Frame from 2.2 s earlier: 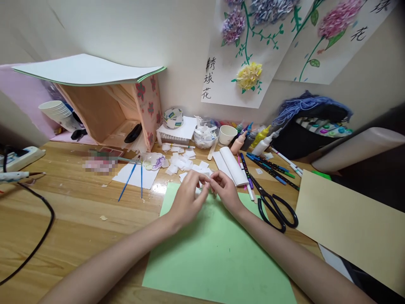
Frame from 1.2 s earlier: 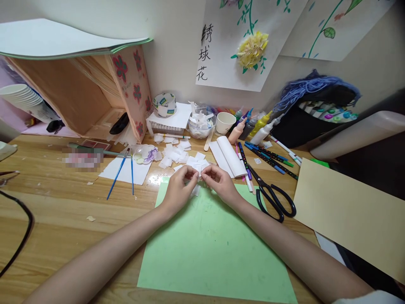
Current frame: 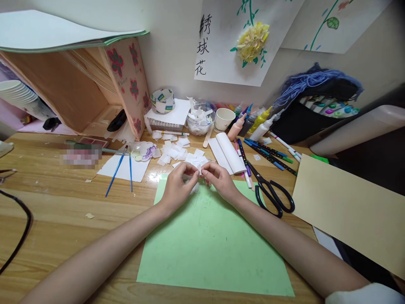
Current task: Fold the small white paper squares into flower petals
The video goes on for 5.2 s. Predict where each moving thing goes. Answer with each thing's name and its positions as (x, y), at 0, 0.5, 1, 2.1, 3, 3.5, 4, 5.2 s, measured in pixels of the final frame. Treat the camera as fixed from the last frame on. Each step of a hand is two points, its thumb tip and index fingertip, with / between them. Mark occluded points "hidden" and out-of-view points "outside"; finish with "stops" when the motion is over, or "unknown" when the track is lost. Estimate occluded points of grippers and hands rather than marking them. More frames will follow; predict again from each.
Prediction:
left hand: (199, 173)/(198, 173) (198, 173)/(197, 174) (198, 173)/(197, 173) (183, 163)/(184, 165) (199, 174)/(204, 169) (199, 174)/(205, 169) (199, 175)/(205, 169) (200, 174)/(202, 173)

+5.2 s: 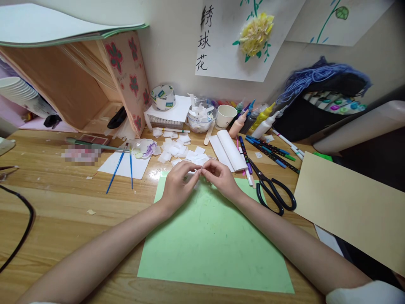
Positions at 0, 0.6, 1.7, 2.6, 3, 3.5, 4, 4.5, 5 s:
small white paper square: (201, 170) (198, 168) (199, 169) (177, 166) (181, 170) hidden hidden hidden hidden
small white paper square: (192, 183) (192, 183) (192, 183) (192, 183) (192, 183) (192, 183) (191, 183) (194, 177) (198, 172)
left hand: (200, 172)/(203, 170) (179, 157)/(181, 160) (194, 165)/(196, 167) (178, 163)/(177, 161) (185, 166)/(183, 162) (183, 167)/(185, 168) (185, 169)/(185, 174) (184, 168)/(185, 174) (198, 177)/(194, 179)
right hand: (201, 170)/(203, 173) (203, 169)/(205, 172) (202, 170)/(201, 171) (202, 170)/(201, 169) (202, 169)/(201, 169) (198, 181)/(197, 184) (197, 182)/(196, 180) (200, 177)/(200, 179) (200, 172)/(202, 173)

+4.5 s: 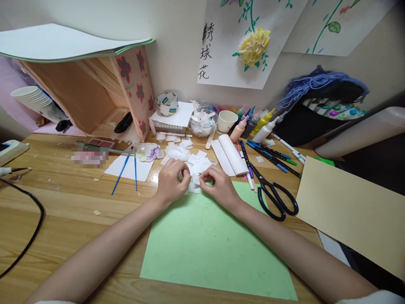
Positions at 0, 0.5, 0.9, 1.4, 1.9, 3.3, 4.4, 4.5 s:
small white paper square: (196, 180) (200, 175) (201, 173) (201, 172) (200, 175) (199, 175) (200, 173) (197, 172)
left hand: (186, 171)/(188, 177) (200, 180)/(196, 181) (197, 178)/(195, 181) (196, 174)/(194, 179) (198, 176)/(198, 180) (192, 176)/(192, 181) (196, 171)/(194, 173) (190, 165)/(189, 167)
right hand: (202, 180)/(202, 182) (202, 175)/(204, 176) (204, 173)/(204, 175) (205, 172)/(205, 172) (201, 178)/(201, 175) (214, 167)/(212, 168) (203, 175)/(198, 168) (202, 176)/(198, 168)

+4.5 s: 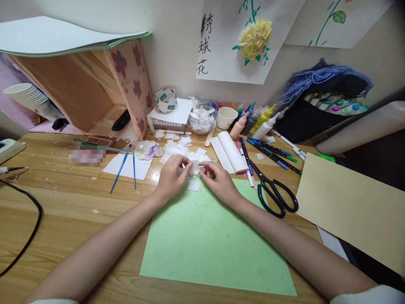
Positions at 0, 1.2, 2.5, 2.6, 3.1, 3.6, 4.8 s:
left hand: (189, 163)/(188, 165) (196, 169)/(196, 174) (197, 171)/(195, 170) (197, 171)/(195, 170) (195, 172)/(195, 172) (197, 174)/(196, 175) (200, 175)/(197, 175)
right hand: (201, 173)/(197, 166) (200, 172)/(202, 164) (203, 172)/(196, 170) (203, 172)/(196, 170) (202, 172)/(196, 170) (201, 172)/(199, 175) (201, 173)/(202, 174)

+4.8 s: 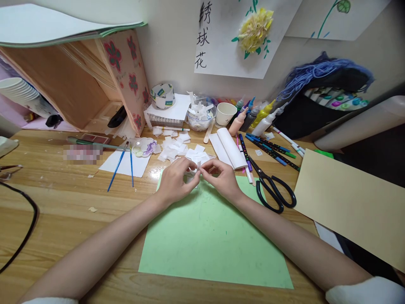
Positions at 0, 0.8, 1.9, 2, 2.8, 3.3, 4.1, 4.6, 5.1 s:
small white paper square: (199, 170) (198, 170) (198, 166) (198, 167) (199, 166) (199, 168) (197, 167) (194, 167) (167, 150)
left hand: (198, 172)/(195, 172) (195, 170)/(195, 172) (196, 168)/(196, 163) (198, 171)/(199, 164) (194, 167)/(200, 164) (199, 173)/(201, 165) (195, 166)/(197, 167) (192, 163)/(194, 174) (164, 145)/(167, 148)
right hand: (200, 170)/(201, 171) (200, 169)/(200, 170) (202, 164)/(201, 166) (202, 164)/(200, 167) (203, 165)/(199, 168) (201, 168)/(200, 169) (199, 168)/(198, 170) (201, 166)/(199, 169) (196, 173)/(189, 172)

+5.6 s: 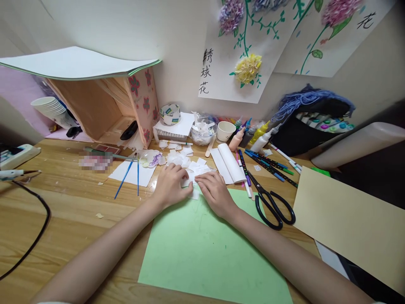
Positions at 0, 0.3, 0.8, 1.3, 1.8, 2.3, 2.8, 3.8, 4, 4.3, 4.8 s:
small white paper square: (187, 182) (190, 179) (189, 176) (196, 177) (201, 178) (201, 180) (201, 181) (199, 184) stops
left hand: (191, 182)/(187, 181) (187, 182)/(186, 184) (185, 172)/(187, 172) (194, 174)/(194, 174) (197, 185)/(200, 179) (197, 186)/(203, 181) (199, 186)/(202, 185) (198, 185)/(198, 186) stops
right hand: (199, 183)/(192, 182) (199, 183)/(192, 181) (200, 184)/(193, 182) (201, 181)/(198, 180) (201, 181)/(200, 183) (201, 183)/(201, 183) stops

